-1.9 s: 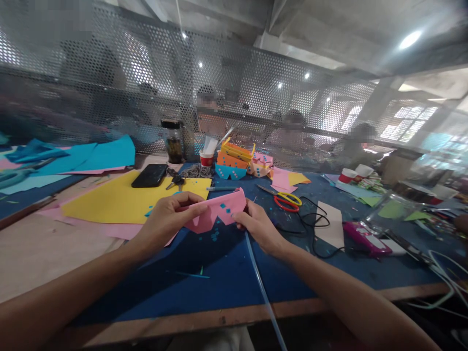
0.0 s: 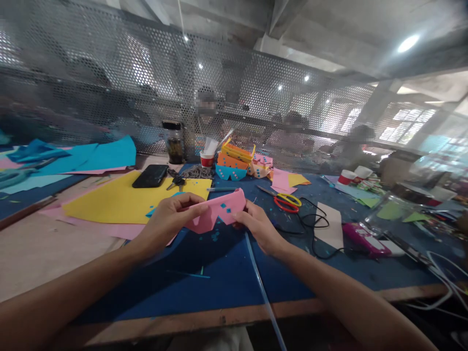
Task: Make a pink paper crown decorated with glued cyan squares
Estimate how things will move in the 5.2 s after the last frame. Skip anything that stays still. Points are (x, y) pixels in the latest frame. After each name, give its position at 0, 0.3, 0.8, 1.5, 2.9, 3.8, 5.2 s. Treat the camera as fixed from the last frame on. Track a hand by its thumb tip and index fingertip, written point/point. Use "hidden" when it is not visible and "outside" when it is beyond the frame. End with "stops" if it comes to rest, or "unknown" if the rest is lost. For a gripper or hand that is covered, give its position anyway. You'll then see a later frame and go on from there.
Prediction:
left hand: (211, 205)/(207, 210) (212, 206)/(209, 211) (211, 205)/(210, 205) (211, 208)/(210, 211) (217, 211)/(215, 218) stops
right hand: (233, 213)/(232, 212) (233, 213)/(233, 213) (239, 204)/(239, 211) (238, 205)/(239, 213) (230, 219)/(234, 222) (232, 217)/(230, 213) (230, 217)/(234, 222)

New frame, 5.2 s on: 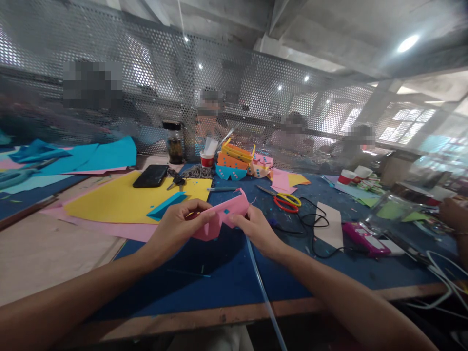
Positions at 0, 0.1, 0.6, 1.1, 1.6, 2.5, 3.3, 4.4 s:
pink paper crown: (220, 214) (220, 213) (220, 213) (219, 212) (216, 210) (215, 209) (225, 195) (211, 190)
blue hot glue gun: (247, 237) (247, 237) (247, 237) (247, 237) (247, 237) (247, 237) (247, 237) (247, 218)
left hand: (218, 212)/(216, 218) (218, 211)/(216, 218) (216, 211)/(215, 217) (216, 210)/(214, 216) (213, 207)/(211, 213) (212, 207)/(210, 210) (203, 196)/(204, 191) (190, 191)/(192, 188)
right hand: (230, 216)/(234, 221) (230, 216)/(234, 222) (231, 216)/(232, 217) (233, 214)/(231, 212) (233, 209)/(233, 211) (241, 197)/(240, 212) (252, 189)/(251, 202) (270, 227)/(261, 218)

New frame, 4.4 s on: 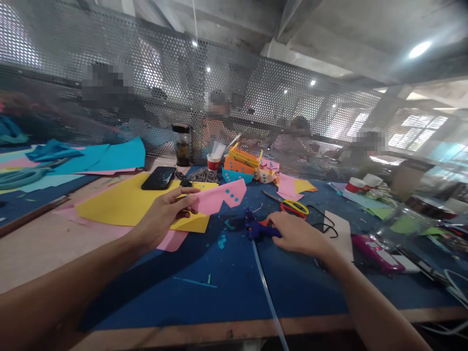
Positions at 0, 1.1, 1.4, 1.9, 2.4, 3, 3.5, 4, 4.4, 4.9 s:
pink paper crown: (219, 196) (220, 198) (225, 200) (229, 204) stops
blue hot glue gun: (256, 227) (259, 210) (243, 225) (240, 227) stops
left hand: (199, 197)/(200, 193) (202, 199)/(199, 196) (205, 202)/(201, 198) (206, 206)/(207, 203) stops
right hand: (277, 235)/(268, 226) (251, 225)/(251, 221) (237, 239)/(243, 237) (236, 240)/(247, 241) (236, 242)/(245, 240) (235, 243)/(246, 241) stops

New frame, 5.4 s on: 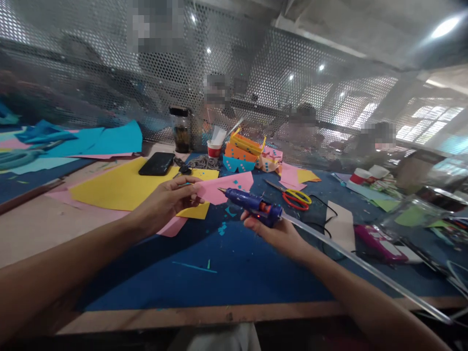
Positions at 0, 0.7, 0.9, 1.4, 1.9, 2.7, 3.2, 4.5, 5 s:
pink paper crown: (225, 185) (216, 175) (216, 176) (217, 176) (219, 179) (231, 192) stops
blue hot glue gun: (254, 206) (253, 218) (253, 220) (251, 223) (254, 219) (249, 218) (246, 222) stops
small cyan paper square: hidden hidden hidden (223, 228) (223, 222) (218, 196) stops
left hand: (202, 187)/(201, 185) (193, 179)/(191, 177) (192, 178)/(191, 177) (193, 179)/(191, 176) (195, 181)/(195, 179) (207, 194)/(208, 193) (209, 194)/(210, 193) stops
right hand: (244, 222)/(244, 219) (257, 235)/(256, 235) (258, 238)/(260, 238) (255, 241)/(258, 238) (258, 237)/(256, 235) (243, 233)/(248, 225) (244, 235)/(248, 228) stops

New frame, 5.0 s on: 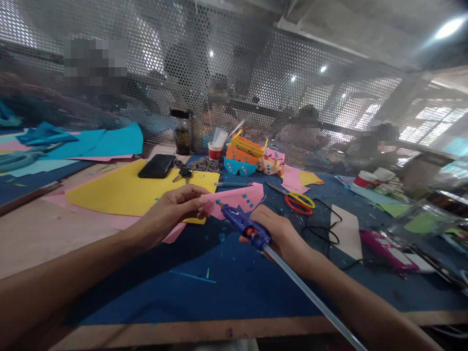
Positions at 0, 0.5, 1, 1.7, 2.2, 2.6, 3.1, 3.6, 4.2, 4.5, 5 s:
pink paper crown: (234, 199) (231, 196) (224, 188) (226, 186) (226, 192) (231, 195) (234, 197) (228, 192) stops
blue hot glue gun: (246, 227) (246, 227) (246, 231) (238, 238) (243, 237) (241, 239) (240, 239) (245, 233) (249, 225) stops
small cyan paper square: (218, 202) (217, 200) (209, 190) (212, 190) (212, 195) (216, 197) (218, 200) (213, 194) stops
left hand: (208, 200)/(210, 201) (207, 197)/(207, 197) (201, 190)/(201, 186) (202, 195)/(202, 188) (204, 197)/(204, 194) (208, 199)/(207, 198) (210, 200)/(207, 199) (205, 196)/(203, 193) (205, 196)/(204, 196) stops
right hand: (247, 242)/(250, 234) (247, 241)/(252, 235) (247, 247)/(250, 239) (251, 246)/(244, 241) (245, 253)/(245, 243) (245, 254)/(242, 246) (240, 256)/(241, 246) (243, 253)/(247, 242) (244, 243)/(249, 234) stops

